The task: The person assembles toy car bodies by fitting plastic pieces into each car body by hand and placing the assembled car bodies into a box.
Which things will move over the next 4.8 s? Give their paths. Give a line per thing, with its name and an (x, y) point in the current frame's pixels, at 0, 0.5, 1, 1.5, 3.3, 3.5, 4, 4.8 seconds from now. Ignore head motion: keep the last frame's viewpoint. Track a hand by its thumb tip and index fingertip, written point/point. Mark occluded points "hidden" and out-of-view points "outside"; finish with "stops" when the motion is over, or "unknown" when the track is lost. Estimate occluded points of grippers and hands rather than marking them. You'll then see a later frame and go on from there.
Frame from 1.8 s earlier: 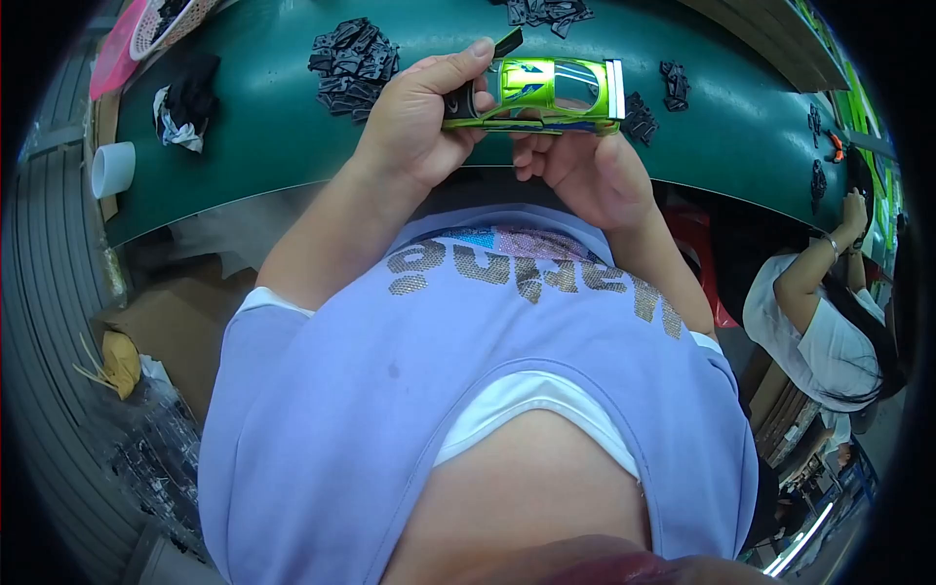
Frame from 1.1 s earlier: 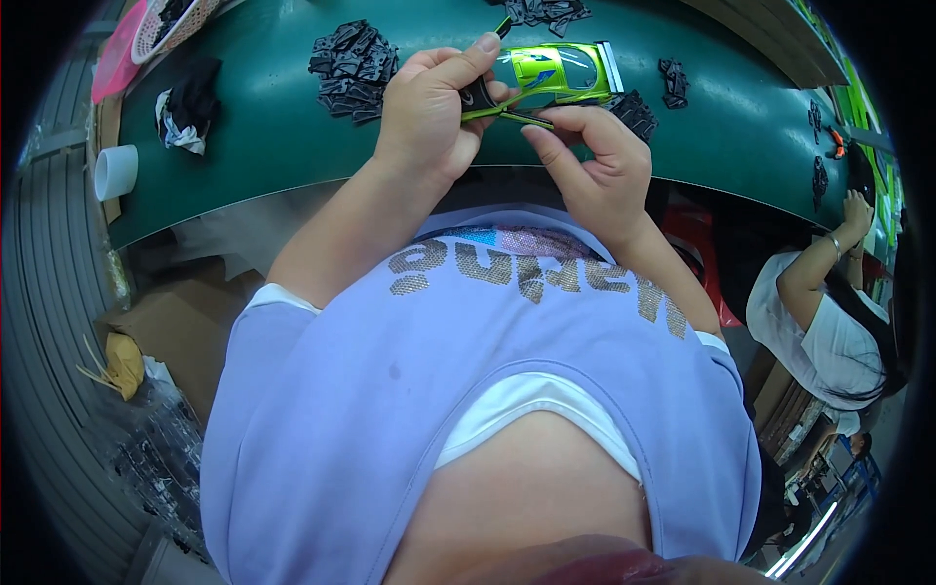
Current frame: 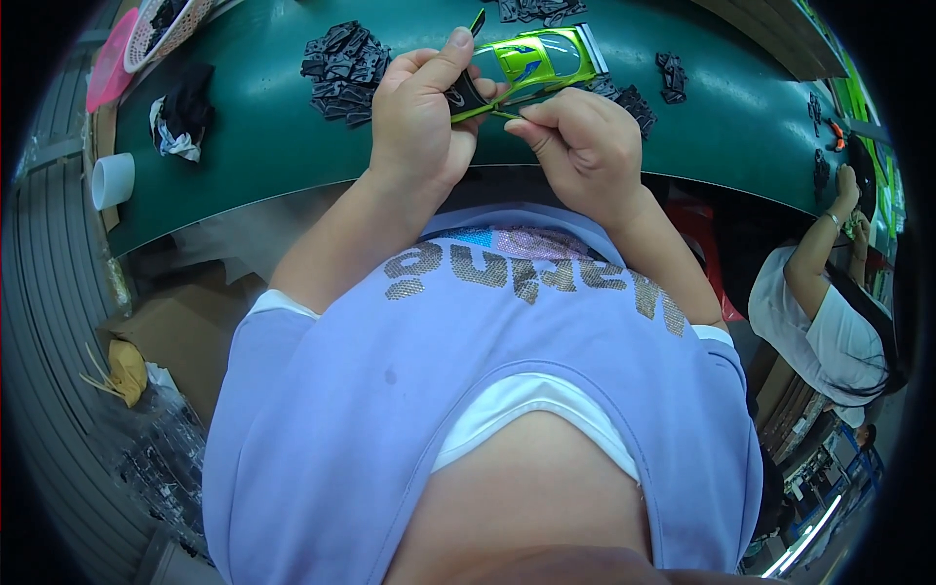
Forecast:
lime green toy car body: (524, 70) (525, 63) (533, 67) (510, 104) hidden hidden hidden hidden
left hand: (453, 33)/(444, 47) (447, 29)/(438, 44) (465, 34)/(454, 49) (480, 30)/(467, 56) outside/(500, 5) (543, 42)/(533, 45) (528, 37)/(516, 43) (567, 59)/outside
right hand: (510, 130)/(534, 123) (516, 131)/(541, 121) (502, 132)/(513, 115) (521, 137)/(519, 52) unknown

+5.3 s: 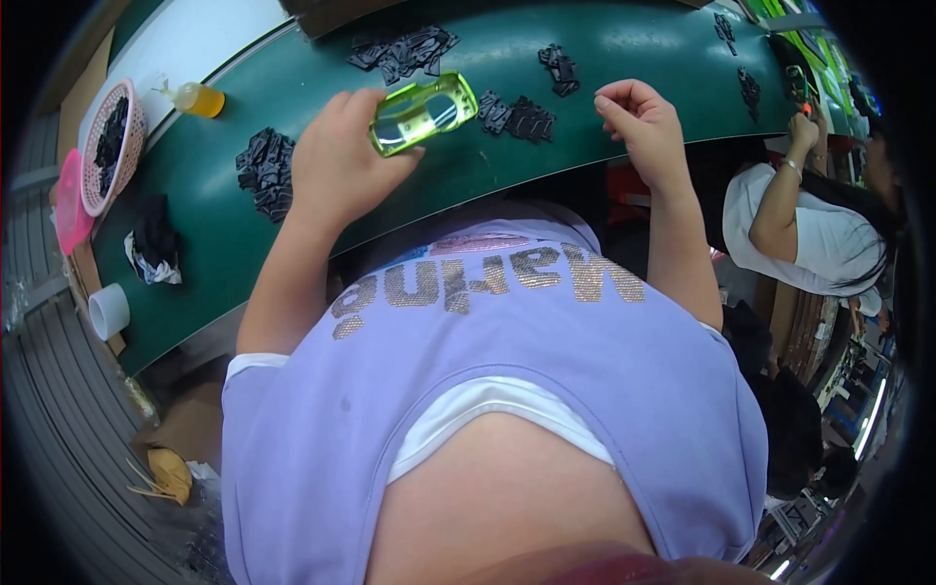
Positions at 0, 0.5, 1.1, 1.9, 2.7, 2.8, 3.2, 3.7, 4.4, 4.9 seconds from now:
lime green toy car body: (414, 117) (415, 128) (420, 123) (408, 128) (400, 139) (401, 139) (404, 139) (405, 139) (409, 144) (411, 131)
small black plastic piece: (565, 82) (573, 77) (588, 52) (433, 123) (411, 151) (412, 151) (417, 152) hidden hidden hidden
left hand: (409, 148)/(384, 98) (409, 161)/(381, 114) (399, 143)/(375, 111) (415, 135)/(409, 112) (405, 160)/(403, 115) (405, 161)/(403, 119) (406, 164)/(398, 135) (407, 160)/(404, 143) (417, 174)/(408, 166) (410, 165)/(400, 156)
right hand: (596, 100)/(597, 99) (554, 79)/(574, 62) (596, 60)/(596, 53) (453, 121)/(440, 109) (444, 144)/(440, 141) (444, 143)/(444, 142) (450, 150)/(454, 147) (452, 147)/(441, 148) (436, 173)/(439, 167) (429, 165)/(427, 156)

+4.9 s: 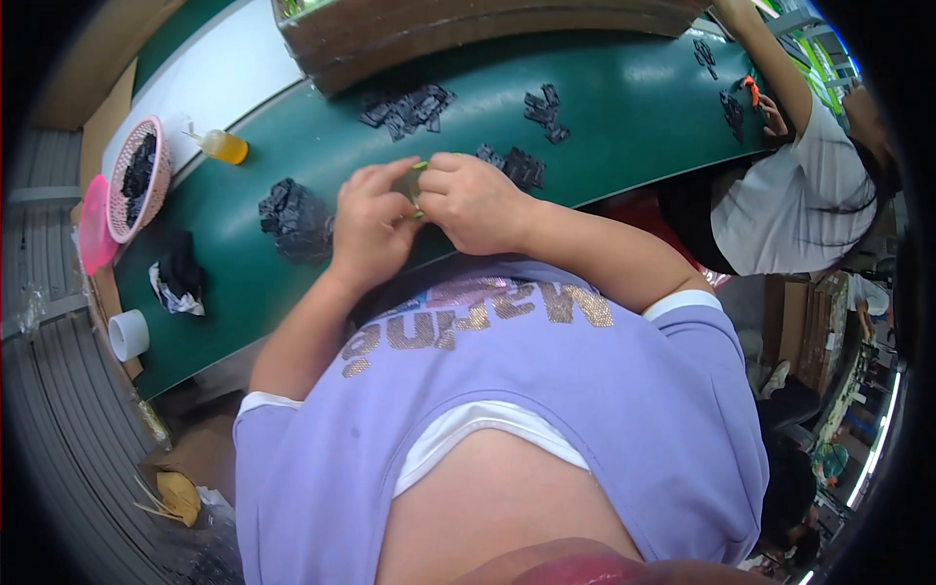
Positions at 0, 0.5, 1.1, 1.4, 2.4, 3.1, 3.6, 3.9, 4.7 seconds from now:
lime green toy car body: (417, 190) (428, 185) (432, 181) (430, 184) (433, 191) (428, 196) (425, 195) (427, 193) (438, 193)
small black plastic piece: hidden hidden (567, 174) (563, 160) (433, 173) (427, 178) (419, 176) (422, 173) hidden
left hand: (418, 220)/(409, 212) (435, 214)/(415, 192) (421, 186)/(409, 165) (405, 187)/(396, 164) (413, 186)/(412, 169) (417, 187)/(416, 171) (418, 187)/(415, 170) (421, 180)/(413, 171) (420, 183)/(407, 175)
right hand: (435, 220)/(432, 212) (562, 159)/(564, 147) (564, 189)/(567, 162) (573, 176)/(572, 160) (470, 175)/(457, 167) (448, 175)/(447, 171) (437, 177)/(433, 173) (435, 172)/(436, 167) (445, 173)/(442, 164)

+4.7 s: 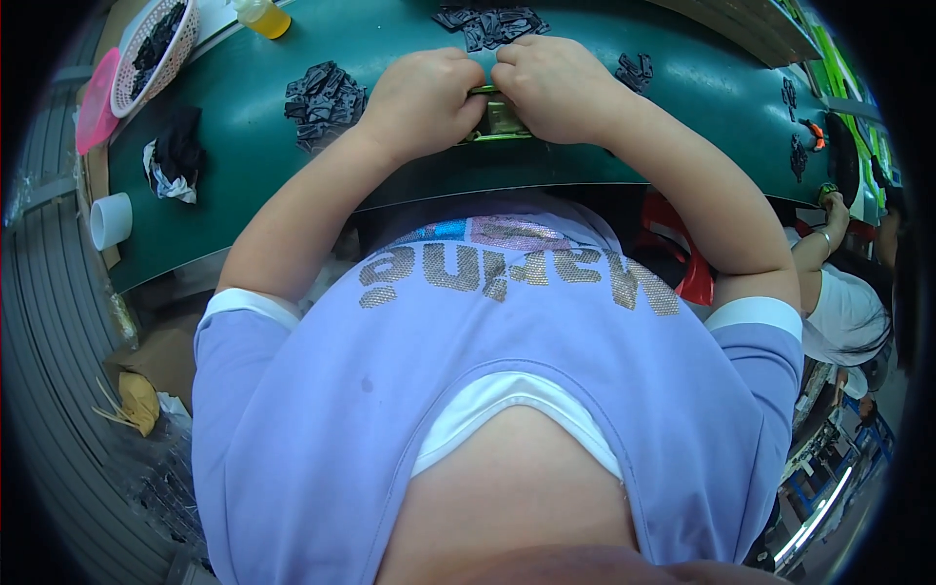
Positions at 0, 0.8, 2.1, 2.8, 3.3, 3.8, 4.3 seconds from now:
lime green toy car body: (497, 116) (542, 130) (538, 131) (533, 141) (537, 107) (513, 73) (519, 57)
left hand: (482, 99)/(468, 86) (514, 169)/(509, 139) (507, 62)/(502, 79) (506, 64)/(501, 82) (494, 47)/(493, 74) (462, 27)/(452, 53) (475, 26)/(478, 47)
right hand: (511, 97)/(510, 86) (559, 119)/(571, 112) (555, 89)/(546, 73) (550, 88)/(547, 77) (539, 55)/(527, 48) (517, 118)/(500, 74) (538, 88)/(531, 59)

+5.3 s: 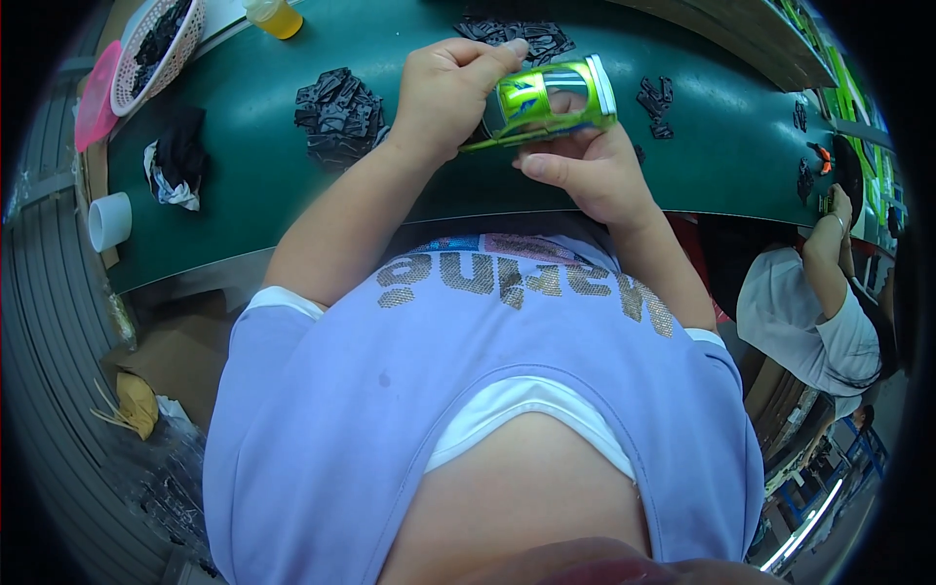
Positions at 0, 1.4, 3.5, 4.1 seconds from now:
lime green toy car body: (534, 104) (521, 73) (524, 67) (507, 80)
left hand: (520, 46)/(515, 62) (497, 24)/(490, 38) (487, 22)/(479, 33) (458, 6)/(484, 39)
right hand: (530, 153)/(529, 110) (528, 119)/(518, 82) (511, 127)/(519, 117) (520, 129)/(516, 55)

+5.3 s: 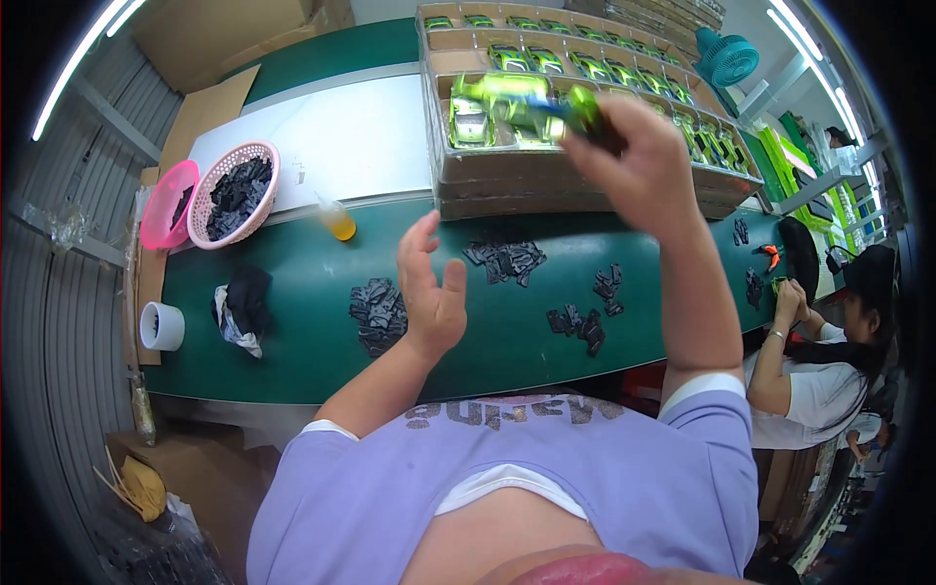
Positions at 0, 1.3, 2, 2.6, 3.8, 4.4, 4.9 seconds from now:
lime green toy car body: hidden hidden (526, 344) (502, 326) (490, 307) stops
left hand: (453, 262)/(428, 217) (505, 283)/(487, 243) (509, 343)/(515, 317) (493, 348)/(490, 303) (477, 325)/(469, 288) (475, 323)/(467, 291) (470, 316)/(472, 287)
right hand: (558, 140)/(568, 120) (559, 66)/(546, 83) (581, 316)/(568, 315) (608, 321)/(615, 310) (587, 334)/(590, 334) (629, 324)/(625, 321) (614, 311)/(606, 305)

